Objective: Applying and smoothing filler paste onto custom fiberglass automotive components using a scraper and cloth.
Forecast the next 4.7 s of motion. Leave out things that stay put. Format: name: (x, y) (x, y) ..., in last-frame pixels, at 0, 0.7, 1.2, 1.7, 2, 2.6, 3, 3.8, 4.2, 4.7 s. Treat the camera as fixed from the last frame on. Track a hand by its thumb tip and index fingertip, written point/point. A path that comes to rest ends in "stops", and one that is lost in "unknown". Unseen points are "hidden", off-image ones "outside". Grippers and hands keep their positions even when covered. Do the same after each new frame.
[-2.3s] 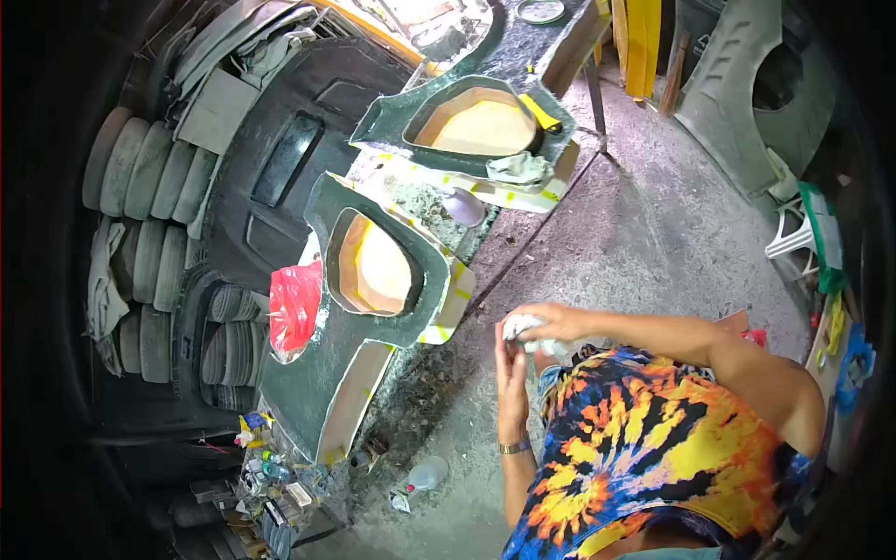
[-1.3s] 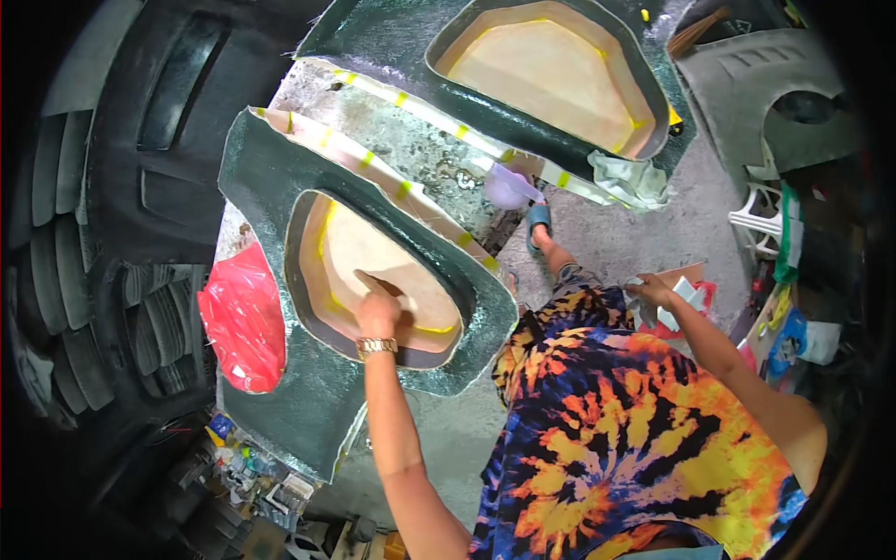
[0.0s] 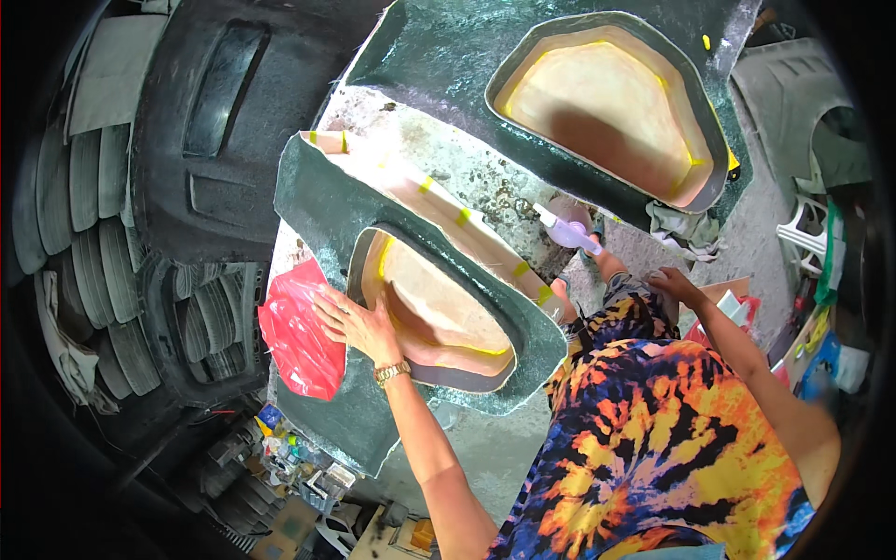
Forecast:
white cloth rag: hidden (657, 296) (677, 305) (678, 296) (677, 297) (680, 302) (681, 296) (683, 302) (684, 298) (653, 311)
left hand: (376, 292)/(324, 286) (381, 304)/(367, 298) (382, 254)/(381, 249) (392, 262)/(390, 254) (364, 270)/(360, 260) (396, 252)/(393, 237) (403, 227)/(390, 215) (381, 234)/(405, 211) (467, 264)/(482, 249) (620, 394)/(602, 342)
right hand: (651, 282)/(650, 281) (658, 294)/(656, 292) (668, 282)/(666, 282) (669, 285)/(670, 280) (668, 286)/(669, 279) (671, 288)/(673, 282) (672, 281)/(674, 275) (674, 284)/(678, 277) (672, 280)/(676, 274) (653, 311)/(645, 283)

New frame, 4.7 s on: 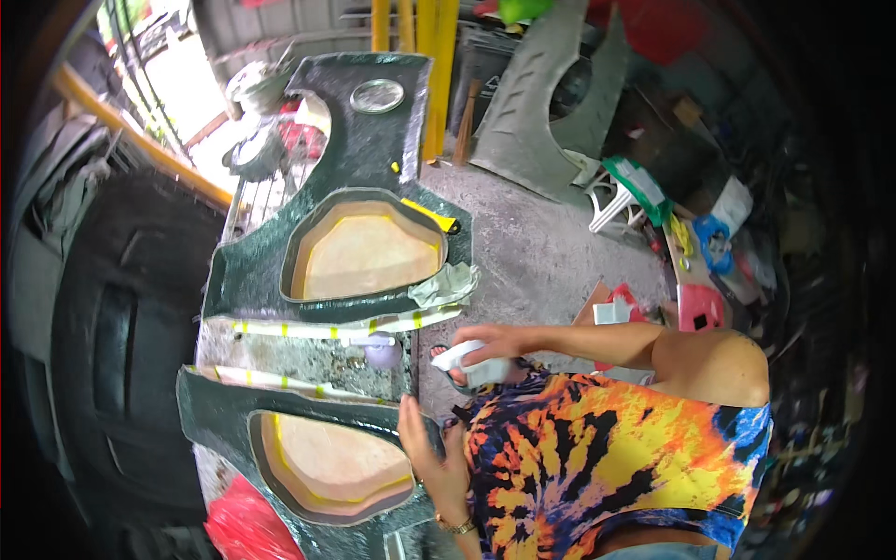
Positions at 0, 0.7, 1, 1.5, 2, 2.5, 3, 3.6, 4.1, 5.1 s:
white cloth rag: (472, 364) (426, 494) (439, 489) (432, 463) (410, 469) (417, 455) (378, 476) (388, 476) (381, 470) (368, 472)
small yellow lump of filler putty: (395, 167) (377, 223) (383, 242) (397, 284) (391, 432) (408, 415) (402, 427) (393, 443) (384, 435) (374, 434)
left hand: (460, 423)/(412, 400) (412, 489)/(421, 483) (430, 473)/(422, 467) (429, 438)/(409, 429) (398, 438)/(388, 436) (414, 426)/(401, 412) (370, 446)/(361, 440) (397, 447)/(390, 443) (389, 441)/(381, 435) (381, 441)/(372, 437)
right hand: (466, 364)/(454, 353) (377, 229)/(363, 222) (389, 234)/(379, 229) (396, 292)/(393, 289) (399, 427)/(393, 430) (414, 412)/(410, 415) (391, 419)/(394, 420) (324, 292)/(320, 279) (322, 297)/(317, 279) (307, 304)/(309, 310)

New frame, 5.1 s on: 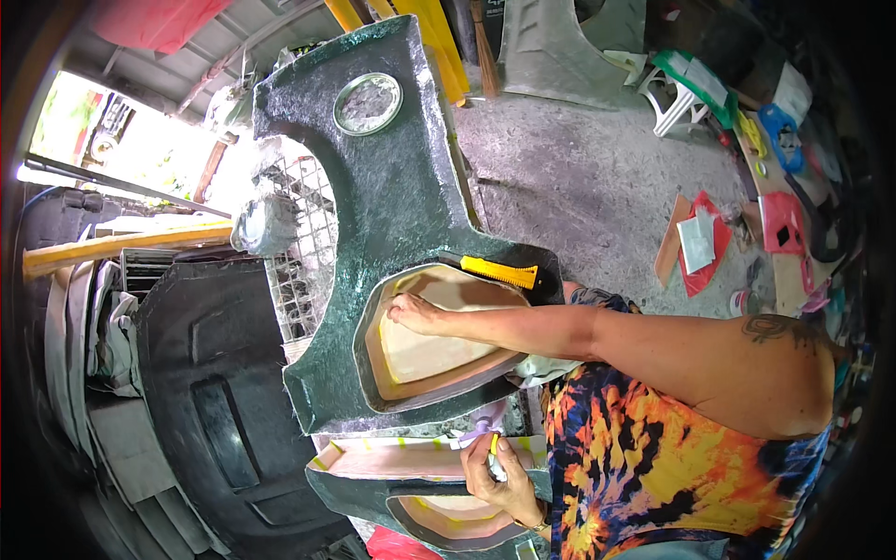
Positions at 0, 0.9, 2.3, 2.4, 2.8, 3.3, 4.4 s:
white cloth rag: (497, 468) (495, 466) (499, 461) (495, 465) (509, 456) (496, 467) (479, 445)
small yellow lump of filler putty: (494, 444) (491, 443) (496, 436) (492, 440) (509, 430) (490, 444) (459, 421)
left hand: (501, 438)/(492, 436) (497, 438)/(489, 437) (503, 432)/(494, 429) (498, 436)/(489, 433) (517, 425)/(507, 424) (494, 439)/(485, 437) (469, 418)/(445, 410)
right hand: (389, 317)/(392, 320) (405, 314)/(399, 309) (392, 314)/(382, 305) (385, 325)/(376, 319) (385, 270)/(386, 280) (395, 329)/(395, 331) (500, 400)/(464, 422)

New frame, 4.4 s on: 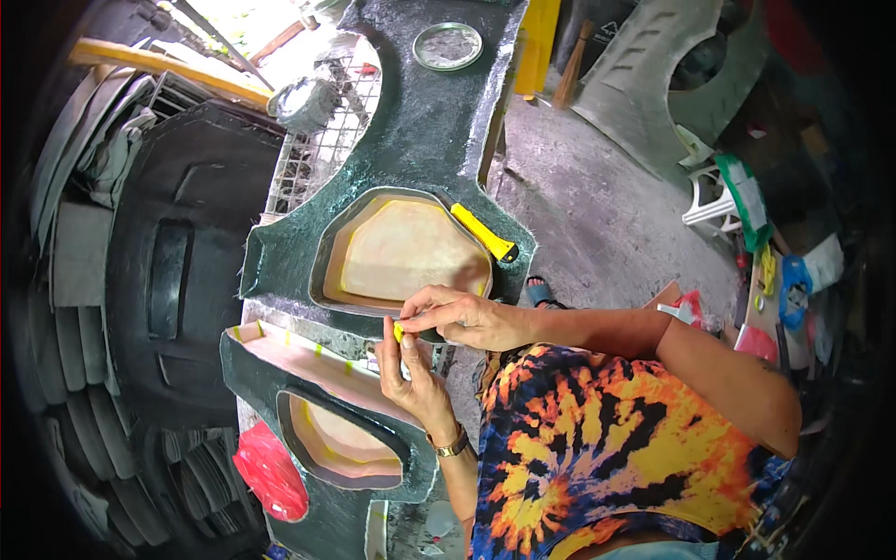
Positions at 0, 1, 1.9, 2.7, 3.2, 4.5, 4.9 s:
white cloth rag: (405, 368) (427, 380) (413, 395) (429, 398) (450, 381) (444, 366) (445, 363)
left hand: (408, 335)/(389, 317) (395, 363)/(406, 340) (397, 380)/(396, 366) (413, 383)/(429, 382) (443, 370)/(455, 371) (435, 356)/(448, 360) (436, 352)/(449, 356)
right hand: (445, 331)/(403, 331) (459, 348)/(420, 354) (460, 373)/(416, 361) (376, 306)/(363, 314) (359, 301)/(351, 304) (351, 300)/(356, 298) (353, 298)/(361, 298)

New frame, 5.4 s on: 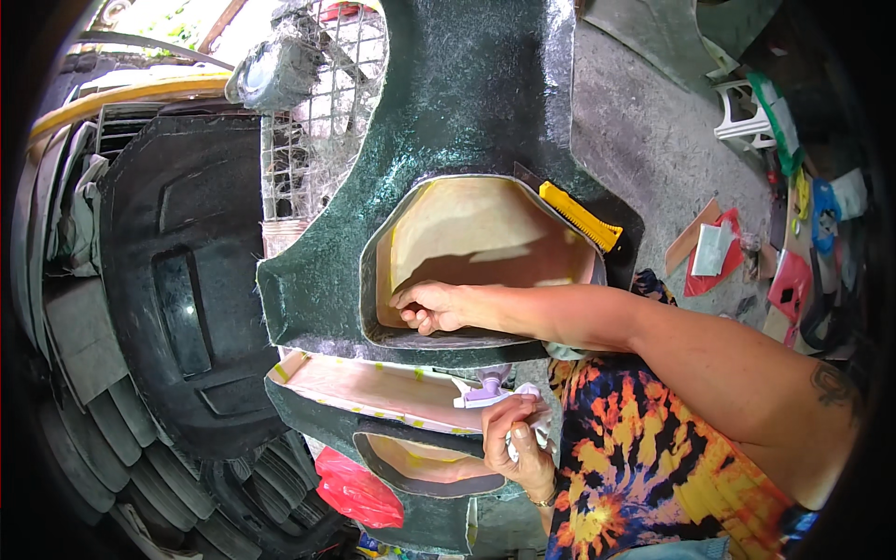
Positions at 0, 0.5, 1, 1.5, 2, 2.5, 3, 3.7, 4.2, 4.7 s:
left hand: (519, 421)/(528, 408) (513, 425)/(523, 412) (507, 428)/(516, 414) (500, 430)/(510, 416) (497, 431)/(506, 415) (498, 428)/(507, 413) (501, 419)/(507, 406) (504, 408)/(508, 393) (503, 414)/(512, 399) (498, 417)/(503, 401)
right hand: (394, 303)/(402, 303) (391, 302)/(399, 306) (383, 325)/(391, 326) (387, 340)/(372, 332) (420, 319)/(393, 326) (417, 318)/(388, 317) (409, 333)/(393, 339) (423, 224)/(420, 191) (413, 223)/(412, 229) (420, 246)/(405, 206)

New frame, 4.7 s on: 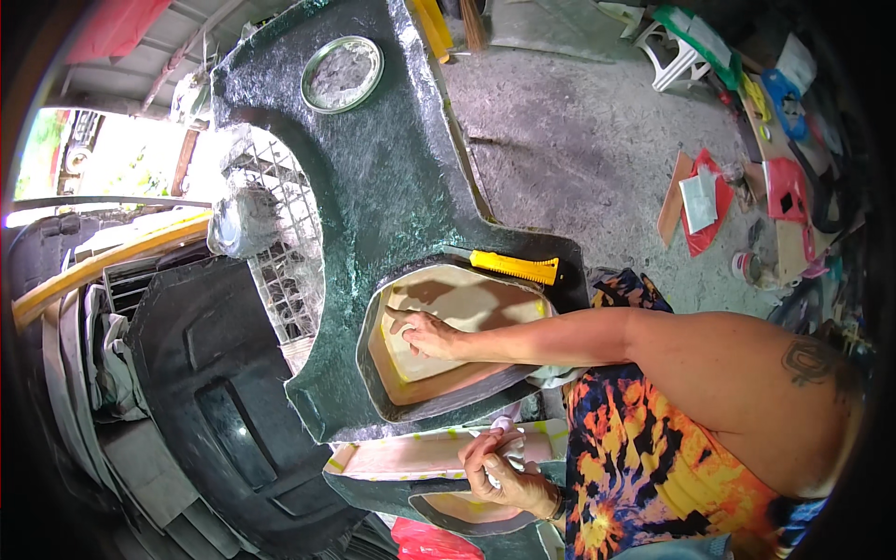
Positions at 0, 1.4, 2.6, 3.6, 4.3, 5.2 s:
white cloth rag: (508, 454) (506, 456) (510, 455) (480, 432) (452, 435) (451, 449)
left hand: (487, 457)/(495, 442) (486, 458)/(494, 442) (490, 456)/(497, 443) (439, 426)/(423, 410) (453, 407)/(428, 404) (416, 455)/(414, 444)
right hand: (407, 331)/(384, 302) (403, 313)/(387, 297) (393, 319)/(381, 317) (483, 418)/(442, 424) (473, 378)/(437, 380) (452, 378)/(430, 376)

